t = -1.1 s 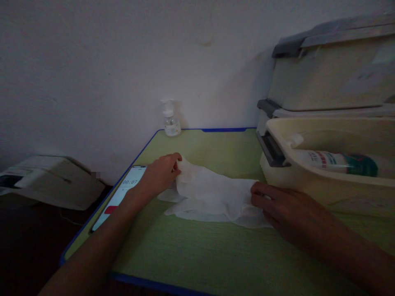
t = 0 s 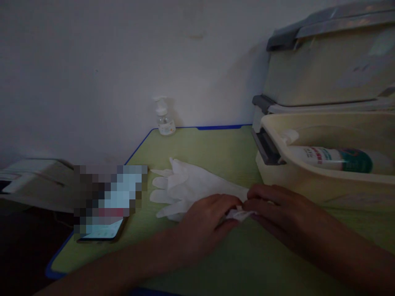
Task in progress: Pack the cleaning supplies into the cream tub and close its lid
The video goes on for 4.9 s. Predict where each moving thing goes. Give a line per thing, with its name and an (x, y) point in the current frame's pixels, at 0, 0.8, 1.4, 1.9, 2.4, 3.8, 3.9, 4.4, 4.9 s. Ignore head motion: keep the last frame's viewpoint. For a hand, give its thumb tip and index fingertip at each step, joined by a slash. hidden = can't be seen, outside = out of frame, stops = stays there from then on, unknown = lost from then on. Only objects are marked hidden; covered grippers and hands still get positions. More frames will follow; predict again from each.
white disposable glove: (201, 184) (202, 180) (200, 181) (199, 182) (199, 182) (197, 184) (198, 184) (201, 176) (202, 174)
white disposable glove: (184, 205) (185, 201) (183, 202) (183, 202) (183, 202) (182, 202) (183, 202) (177, 195) (176, 194)
left hand: (237, 219)/(242, 212) (242, 209)/(242, 200) (241, 210)/(245, 211) (244, 213)/(247, 219) (239, 212)/(252, 220) (246, 223)/(255, 226) (248, 221)/(255, 225) (227, 196)/(232, 208) (224, 194)/(229, 204)
right hand: (259, 210)/(241, 214) (244, 211)/(255, 215) (237, 213)/(246, 216) (234, 217)/(244, 216) (238, 211)/(251, 210) (243, 210)/(246, 218) (243, 210)/(248, 222) (258, 207)/(255, 209) (247, 198)/(240, 193)

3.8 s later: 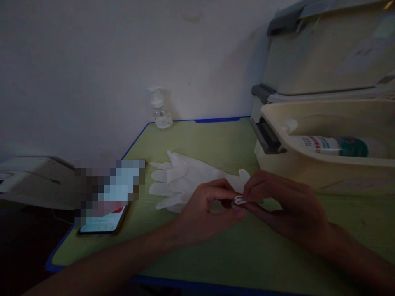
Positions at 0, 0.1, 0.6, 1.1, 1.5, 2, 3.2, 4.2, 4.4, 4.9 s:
white disposable glove: (197, 174) (198, 174) (201, 167) (201, 165) (201, 164) (200, 165) (203, 165) (190, 161) (182, 124) (203, 110)
white disposable glove: (183, 192) (183, 192) (177, 186) (176, 185) (175, 185) (174, 185) (175, 185) (187, 165) (187, 133) (205, 123)
left hand: (247, 210)/(256, 213) (249, 209)/(255, 212) (227, 186)/(232, 196) (225, 183)/(230, 193) (224, 183)/(228, 193) (226, 184)/(231, 193) (225, 186)/(231, 194) (179, 112)/(184, 129) (144, 26)/(143, 55) unknown
right hand: (244, 198)/(247, 206) (244, 198)/(249, 209) (259, 194)/(257, 196) (248, 187)/(241, 182) (245, 189)/(243, 184) (245, 186)/(241, 189) (258, 185)/(247, 188) (269, 125)/(260, 134) (279, 35)/(271, 31) unknown

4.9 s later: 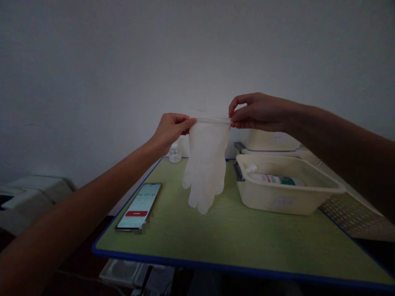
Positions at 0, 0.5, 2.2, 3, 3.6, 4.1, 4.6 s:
white disposable glove: (207, 160) (211, 163) (202, 163) (202, 179) (206, 205) (205, 193) (205, 193)
white disposable glove: (207, 164) (211, 166) (202, 165) (202, 180) (206, 206) (205, 194) (205, 194)
left hand: (196, 120)/(197, 124) (201, 124)/(201, 130) (193, 107)/(192, 110) (196, 190)/(199, 189) (197, 242)/(201, 246) (204, 224)/(211, 215) (230, 248)/(233, 216)
right hand: (232, 120)/(231, 113) (232, 126)/(234, 125) (226, 110)/(226, 107) (221, 194)/(214, 197) (232, 236)/(223, 244) (224, 208)/(214, 205) (217, 177)/(213, 178)

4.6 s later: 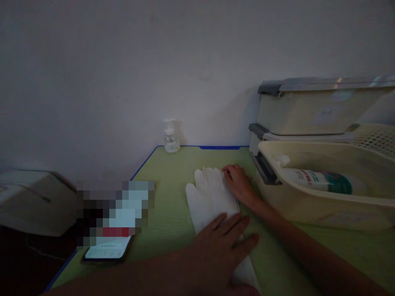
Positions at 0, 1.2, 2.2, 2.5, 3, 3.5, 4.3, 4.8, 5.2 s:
left hand: outside/(258, 237) outside/(261, 241) (252, 272)/(249, 270) (254, 279)/(248, 277) (256, 283)/(251, 279) outside (252, 278)/(258, 290) outside/(244, 225) outside/(244, 226)
right hand: (227, 172)/(222, 172) (228, 173)/(224, 174) (230, 174)/(224, 176) (231, 174)/(225, 176) (231, 175)/(225, 176) (233, 175)/(225, 176) (232, 176)/(225, 175) (230, 174)/(225, 176) (223, 164)/(219, 165)

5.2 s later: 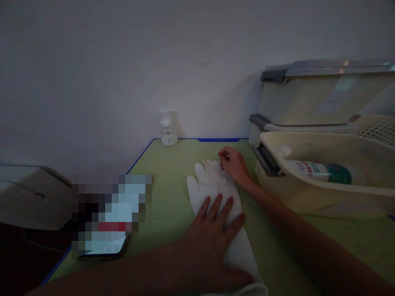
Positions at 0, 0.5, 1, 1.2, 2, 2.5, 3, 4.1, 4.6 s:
right hand: (223, 157)/(219, 157) (218, 162)/(215, 162) (220, 160)/(219, 161) (219, 160)/(217, 162) (222, 160)/(216, 161) (216, 155)/(212, 156) (208, 164)/(203, 161) (209, 161)/(207, 161) (211, 157)/(207, 159)

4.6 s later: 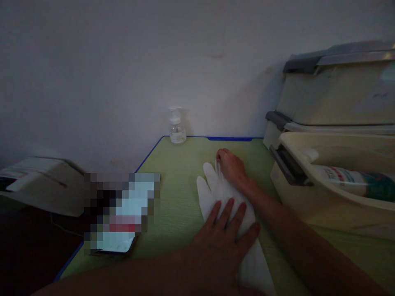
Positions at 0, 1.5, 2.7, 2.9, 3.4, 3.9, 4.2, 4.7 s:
right hand: (222, 157)/(217, 159) (212, 163)/(207, 164) (212, 165)/(207, 163) (212, 165)/(207, 163) (213, 163)/(209, 163) (211, 162)/(207, 162) (212, 161)/(208, 161) (212, 159)/(207, 159)

